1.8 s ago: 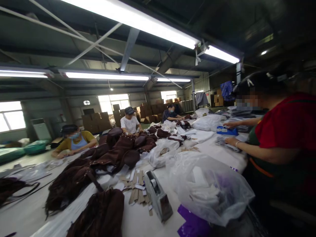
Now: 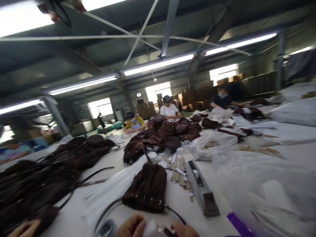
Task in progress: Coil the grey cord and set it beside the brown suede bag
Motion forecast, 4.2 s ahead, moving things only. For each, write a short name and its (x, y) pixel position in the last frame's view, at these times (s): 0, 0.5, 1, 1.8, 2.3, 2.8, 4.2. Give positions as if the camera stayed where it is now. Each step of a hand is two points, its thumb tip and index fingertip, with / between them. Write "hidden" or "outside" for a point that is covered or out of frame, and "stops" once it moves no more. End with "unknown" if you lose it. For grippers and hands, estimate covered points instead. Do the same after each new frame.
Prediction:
short brown bag strap with metal buckle: hidden hidden (163, 222) (167, 225) (169, 227) (168, 232) (164, 233)

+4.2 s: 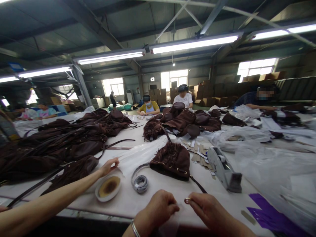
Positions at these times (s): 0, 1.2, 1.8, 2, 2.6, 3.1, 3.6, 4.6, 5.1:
translucent white wrapping sleeve: (170, 224) (176, 223) (172, 223) (173, 224) (173, 223) (172, 224) (171, 225) (179, 208) (182, 205)
left hand: (178, 209)/(178, 211) (184, 212)/(182, 212) (181, 207)/(178, 210) (182, 207)/(180, 210) (184, 211)/(186, 216) (180, 215)/(184, 212) (183, 218)/(190, 215) (183, 211)/(183, 216) (185, 211)/(184, 213)
right hand: (187, 202)/(192, 211) (190, 211)/(189, 210) (194, 208)/(193, 211) (194, 207)/(191, 210) (191, 205)/(190, 207) (190, 200)/(189, 204) (188, 204)/(188, 207) (187, 205)/(187, 209) (195, 208)/(195, 213)

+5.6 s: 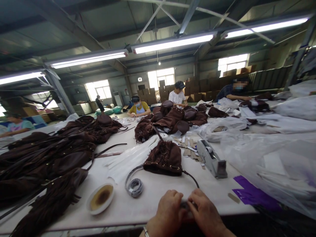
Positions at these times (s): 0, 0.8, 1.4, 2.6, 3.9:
short brown bag strap with metal buckle: (196, 183) (193, 182) (193, 182) (184, 189) (185, 177)
translucent white wrapping sleeve: (184, 207) (185, 205) (185, 204) (180, 207) (182, 181)
left hand: (183, 212)/(184, 201) (181, 211)/(180, 209) (180, 209)/(179, 206) (176, 219)/(174, 213) (175, 194)/(173, 189)
right hand: (192, 202)/(190, 207) (192, 194)/(192, 199) (191, 199)/(190, 203) (187, 198)/(187, 204) (187, 165)/(188, 169)

